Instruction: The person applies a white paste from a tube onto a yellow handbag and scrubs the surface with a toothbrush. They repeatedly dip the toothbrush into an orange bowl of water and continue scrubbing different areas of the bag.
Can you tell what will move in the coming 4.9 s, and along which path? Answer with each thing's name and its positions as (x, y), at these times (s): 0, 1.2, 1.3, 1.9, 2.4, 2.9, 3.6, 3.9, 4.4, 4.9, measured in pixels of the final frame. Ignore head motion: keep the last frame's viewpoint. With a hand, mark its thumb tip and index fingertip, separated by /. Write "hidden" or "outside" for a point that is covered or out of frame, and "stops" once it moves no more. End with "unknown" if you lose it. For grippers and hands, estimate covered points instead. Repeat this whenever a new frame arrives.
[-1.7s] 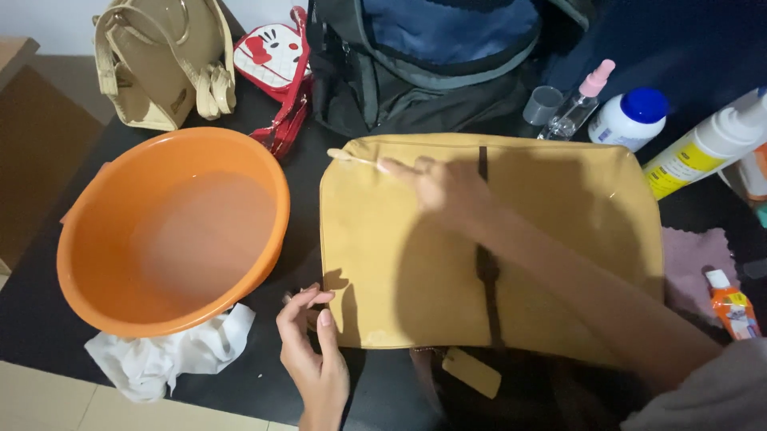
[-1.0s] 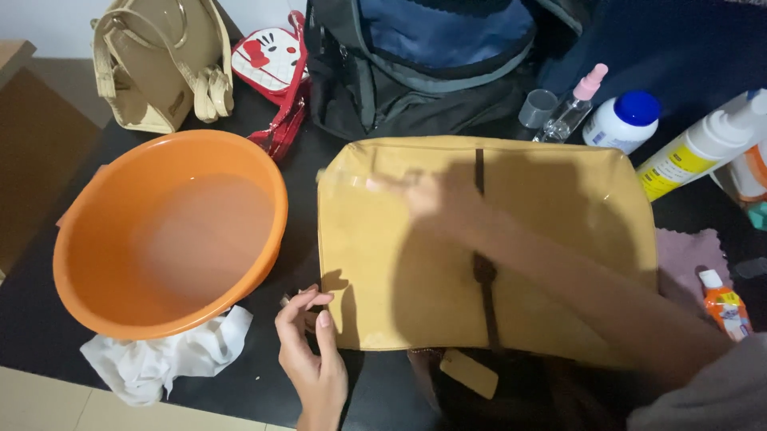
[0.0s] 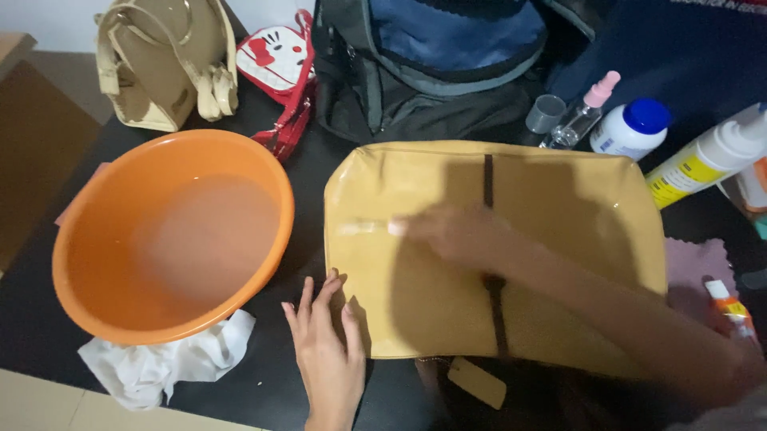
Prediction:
white and cream toothbrush: (393, 226) (394, 218) (393, 230) (403, 218) (402, 210) (422, 188) (424, 151) (418, 134) (416, 122) (417, 118)
right hand: (429, 229)/(393, 223) (433, 228)/(390, 225) (429, 236)/(387, 232) (441, 225)/(396, 221) (439, 211)/(395, 207) (464, 196)/(422, 180) (440, 155)/(415, 144) (424, 129)/(426, 147) (423, 112)/(435, 117) (415, 104)/(434, 118)

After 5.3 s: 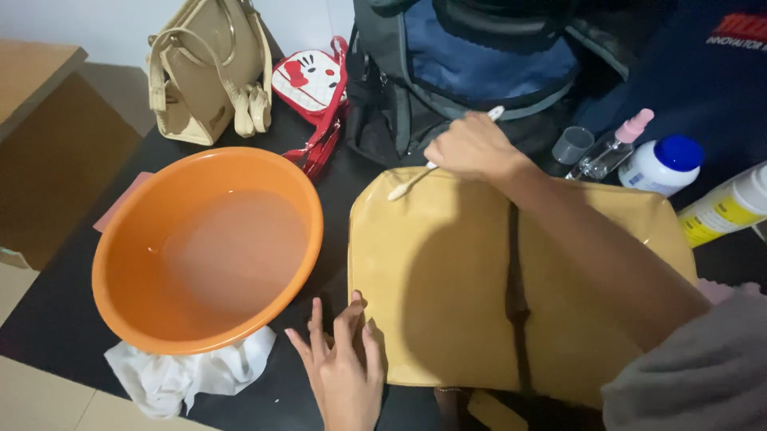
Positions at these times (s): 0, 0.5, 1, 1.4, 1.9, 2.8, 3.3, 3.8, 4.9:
white and cream toothbrush: (435, 162) (437, 150) (432, 154) (442, 153) (447, 168) (476, 208) (519, 213) (518, 300) (528, 301)
right hand: (447, 147)/(457, 152) (441, 138)/(453, 147) (435, 140)/(452, 153) (449, 143)/(457, 155) (453, 155)/(464, 162) (503, 209)/(489, 199) (559, 236)/(506, 218) (554, 254)/(539, 224) (589, 344)/(537, 329)

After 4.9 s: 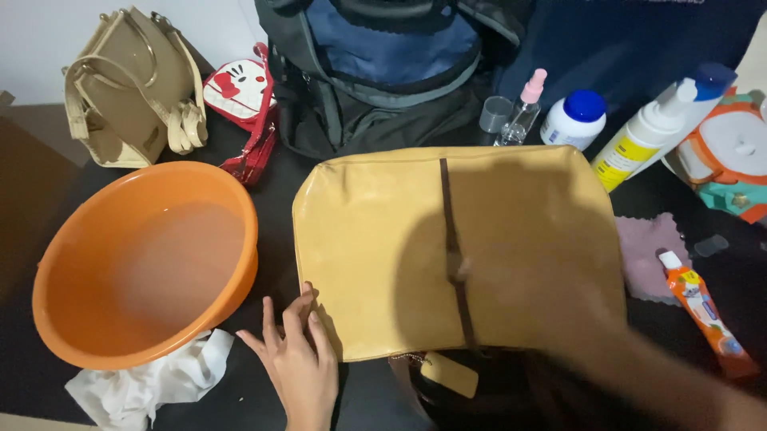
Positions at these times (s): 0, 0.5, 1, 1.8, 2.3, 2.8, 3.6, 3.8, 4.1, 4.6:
white and cream toothbrush: (464, 266) (464, 293) (456, 320) (446, 301) (471, 337) (464, 323) (458, 304) (436, 231) (466, 290) (479, 210)
right hand: (521, 295)/(475, 290) (513, 337)/(474, 299) (491, 379)/(462, 321) (469, 345)/(444, 291) (492, 390)/(472, 334) (489, 373)/(468, 320) (473, 335)/(455, 298) (463, 268)/(437, 232) (497, 319)/(470, 292) (495, 237)/(476, 196)

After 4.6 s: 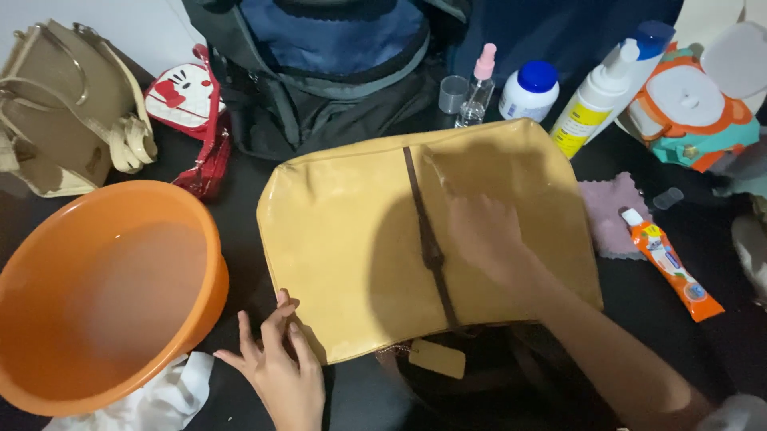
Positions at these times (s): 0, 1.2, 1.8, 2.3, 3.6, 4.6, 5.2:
white and cream toothbrush: (449, 194) (525, 267) (471, 204) (403, 228) (209, 252) hidden (199, 265)
left hand: (289, 328)/(294, 311) (291, 327)/(295, 310) (289, 327)/(292, 310) (279, 345)/(282, 313) (280, 335)/(282, 309) (282, 332)/(279, 317) (281, 334)/(282, 309)
right hand: (468, 219)/(446, 180) (555, 327)/(523, 281) (479, 222)/(461, 199) (441, 271)/(424, 257) (242, 242)/(247, 246) (191, 278)/(181, 278) (234, 270)/(234, 254)

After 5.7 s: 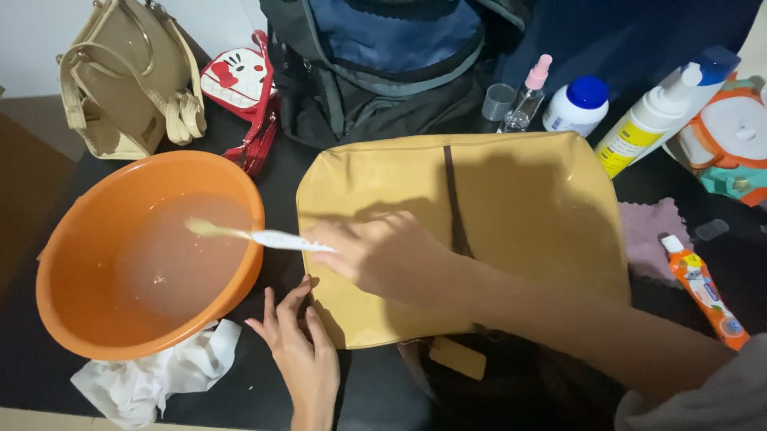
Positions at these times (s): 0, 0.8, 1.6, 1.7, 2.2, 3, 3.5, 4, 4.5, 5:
white and cream toothbrush: (272, 239) (457, 270) (426, 251) (431, 316) (468, 250) (368, 192) (364, 209) (376, 205) (371, 252) (413, 206)
right hand: (317, 250)/(326, 237) (503, 284)/(444, 269) (468, 284)/(416, 265) (484, 319)/(437, 300) (510, 256)/(475, 235) (414, 202)/(370, 195) (407, 217)/(369, 201) (416, 221)/(362, 204) (408, 240)/(361, 240) (443, 208)/(416, 200)

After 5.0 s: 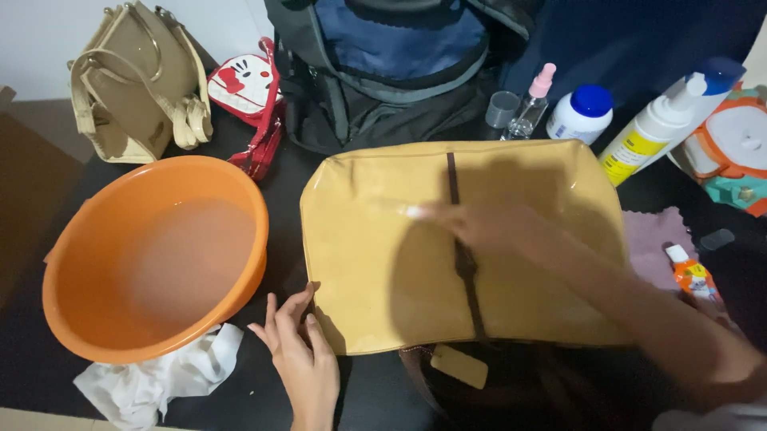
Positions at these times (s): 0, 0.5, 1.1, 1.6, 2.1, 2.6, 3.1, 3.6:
white and cream toothbrush: (415, 212) (445, 174) (427, 193) (453, 185) (449, 183) (455, 179) (285, 169) (284, 281)
right hand: (444, 215)/(418, 206) (491, 183)/(440, 170) (464, 210)/(424, 184) (484, 217)/(472, 198) (468, 204)/(454, 173) (479, 211)/(471, 209) (380, 246)/(347, 188) (367, 296)/(315, 274)

